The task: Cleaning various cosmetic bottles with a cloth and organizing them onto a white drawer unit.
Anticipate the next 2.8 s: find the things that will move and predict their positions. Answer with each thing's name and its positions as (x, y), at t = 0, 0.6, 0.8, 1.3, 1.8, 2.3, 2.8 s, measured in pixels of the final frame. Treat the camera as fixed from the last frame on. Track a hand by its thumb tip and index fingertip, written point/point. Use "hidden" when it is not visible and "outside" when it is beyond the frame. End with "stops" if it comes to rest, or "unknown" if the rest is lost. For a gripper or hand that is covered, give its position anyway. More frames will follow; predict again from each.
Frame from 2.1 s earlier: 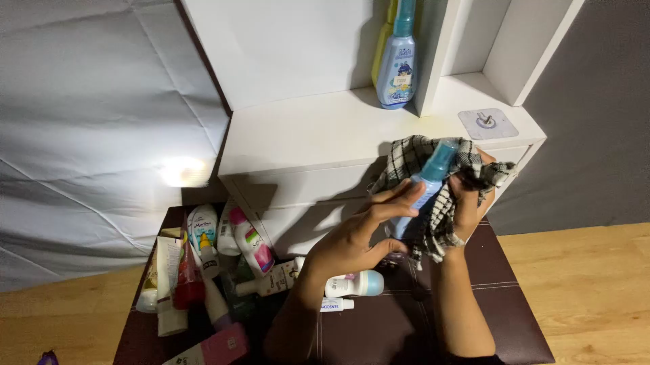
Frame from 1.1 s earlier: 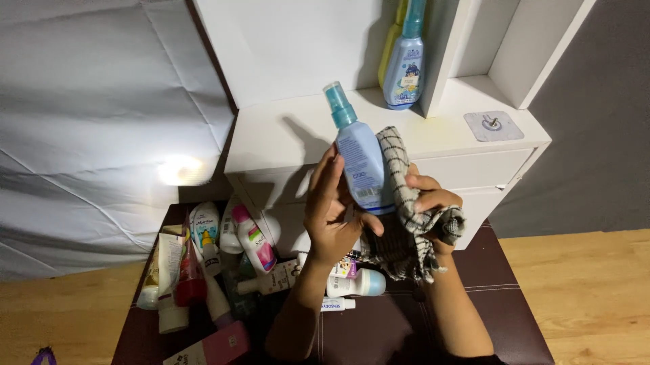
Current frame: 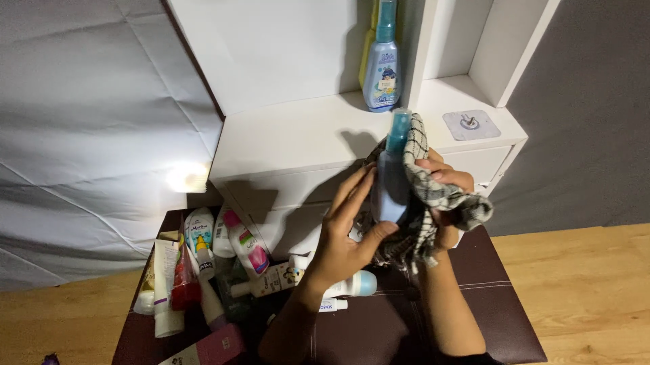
light blue spray bottle with teal cap: (393, 174) (356, 159) (339, 129) (363, 72) (369, 68) (368, 72) (376, 74)
black and white checkered cloth: (427, 193) (441, 176) (465, 170) (461, 167) (455, 162) stops
left hand: (395, 224)/(372, 169) (348, 189)/(339, 149) (342, 159)/(310, 121) (365, 100)/(346, 62) (382, 111)/(351, 45) (382, 114)/(353, 52) (388, 113)/(351, 49)
right hand: (430, 199)/(436, 176) (504, 173)/(497, 151) (519, 165)/(511, 146) (510, 158)/(503, 148) (505, 156)/(498, 147) (505, 157)/(499, 145) (498, 158)/(495, 143)

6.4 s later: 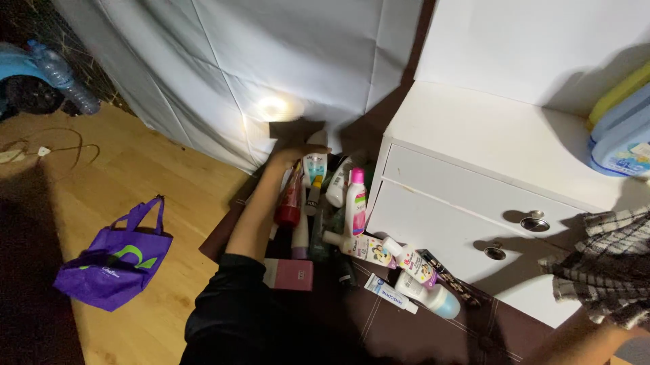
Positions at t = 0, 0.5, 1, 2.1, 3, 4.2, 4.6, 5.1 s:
black and white checkered cloth: hidden hidden hidden outside (510, 261) (514, 274) (482, 251) (477, 263)
white and teal Marina lotion bottle: (316, 159) (317, 133) (330, 134) (447, 255) (448, 218) (470, 226) (467, 207) (486, 206)
second white Marina lotion bottle: hidden hidden (362, 130) outside stops
left hand: (329, 152)/(323, 134) (313, 119)/(313, 112) (331, 128)/(328, 115) (460, 247)/(463, 236) (387, 193)/(441, 190) (444, 195)/(473, 205) (440, 203)/(451, 168) (466, 208)/(471, 180)

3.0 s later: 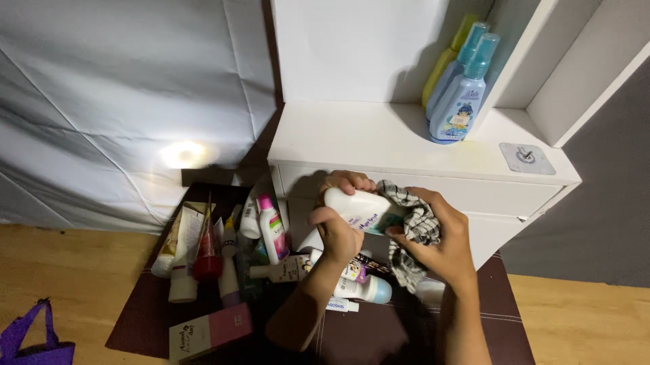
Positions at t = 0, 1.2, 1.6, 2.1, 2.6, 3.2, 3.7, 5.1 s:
black and white checkered cloth: (413, 228) (421, 237) (395, 228) (391, 238) (366, 226) (442, 194) (392, 223) (377, 226)
white and teal Marina lotion bottle: (362, 211) (380, 212) (371, 198) (383, 193) (348, 176) (431, 205) (369, 182) (354, 174)
left hand: (307, 207)/(350, 191) (352, 194)/(377, 194) (350, 201)/(349, 171) (369, 199)/(367, 176) (320, 180)/(332, 172) (420, 215)/(423, 188) (355, 183)/(352, 163) (338, 177)/(339, 158)
right hand: (394, 232)/(410, 192) (390, 245)/(399, 205) (377, 217)/(386, 202) (401, 235)/(410, 182) (360, 246)/(357, 219) (469, 217)/(472, 189) (388, 221)/(395, 201) (374, 214)/(378, 193)

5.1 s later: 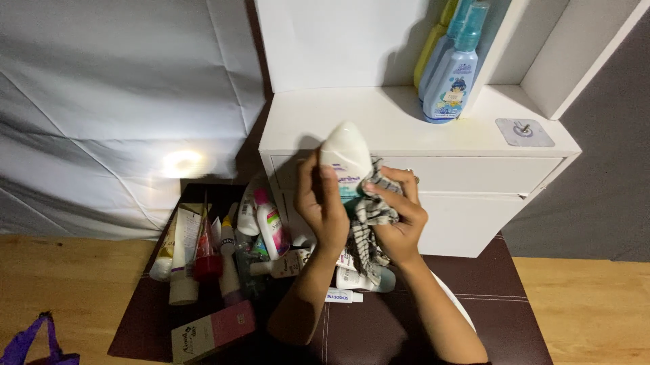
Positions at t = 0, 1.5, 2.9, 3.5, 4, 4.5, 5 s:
black and white checkered cloth: (372, 218) (380, 206) (418, 205) (408, 230) (412, 207) (411, 206) (428, 204)
white and teal Marina lotion bottle: (345, 166) (361, 168) (391, 187) (375, 183) (384, 184) (383, 185) (401, 200)
left hand: (329, 170)/(330, 151) (342, 170)/(346, 157) (373, 172)/(384, 162) (349, 166)/(361, 157) (362, 168)/(373, 159) (363, 169)/(373, 160) (383, 182)/(390, 172)
right hand: (369, 206)/(371, 184) (378, 211)/(377, 179) (409, 213)/(404, 194) (407, 235)/(400, 226) (395, 202)/(399, 185) (400, 203)/(403, 184) (428, 196)/(449, 178)

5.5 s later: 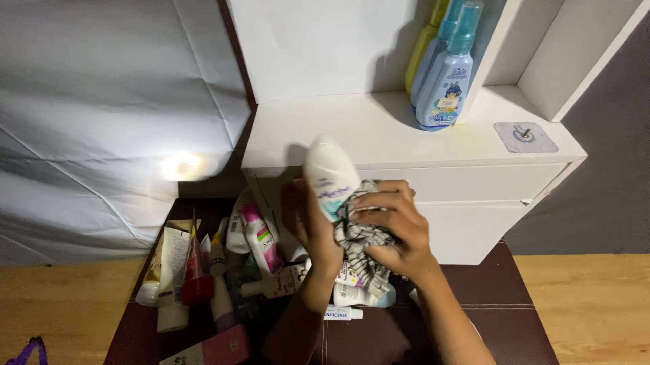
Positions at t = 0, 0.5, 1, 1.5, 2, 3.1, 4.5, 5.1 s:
black and white checkered cloth: (363, 235) (431, 209) (383, 243) (394, 251) (429, 246) (397, 258) (390, 267) (427, 240)
white and teal Marina lotion bottle: (333, 182) (403, 212) (342, 191) (371, 199) (402, 216) (379, 204) (346, 198) (404, 215)
left hand: (323, 193)/(309, 183) (400, 198)/(403, 187) (312, 190)/(327, 186) (334, 188)/(347, 181) (391, 202)/(397, 186) (350, 191)/(362, 175) (311, 189)/(323, 180) (387, 200)/(394, 187)
right hand: (362, 241)/(363, 219) (443, 193)/(459, 175) (377, 225)/(376, 184) (385, 232)/(382, 195) (421, 206)/(421, 189) (382, 237)/(381, 198) (379, 253)/(363, 213) (418, 212)/(421, 182)

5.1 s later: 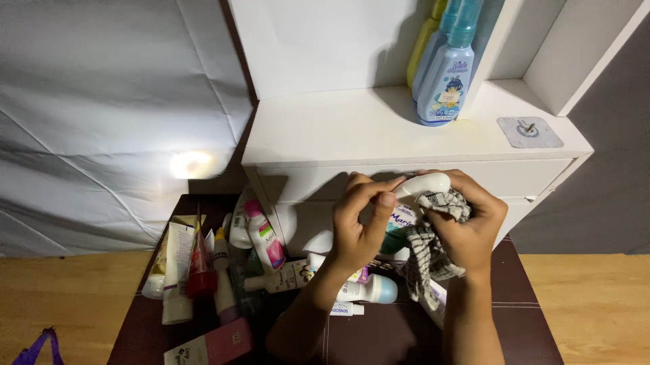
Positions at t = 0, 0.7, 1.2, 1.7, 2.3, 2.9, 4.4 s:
black and white checkered cloth: (432, 235) (391, 249) (400, 266) (434, 231) (405, 248) (391, 262) (385, 245)
white and teal Marina lotion bottle: (408, 210) (361, 191) (355, 192) (409, 207) (382, 195) (369, 196) (346, 195)
left hand: (391, 195)/(398, 181) (330, 181)/(343, 170) (322, 185)/(334, 178) (388, 190)/(396, 179) (356, 186)/(366, 174) (326, 187)/(339, 184) (328, 211)/(316, 166)
right hand: (423, 207)/(426, 177) (369, 231)/(371, 195) (381, 244)/(370, 207) (421, 206)/(429, 176) (388, 225)/(391, 186) (382, 246)/(376, 205) (366, 236)/(375, 215)

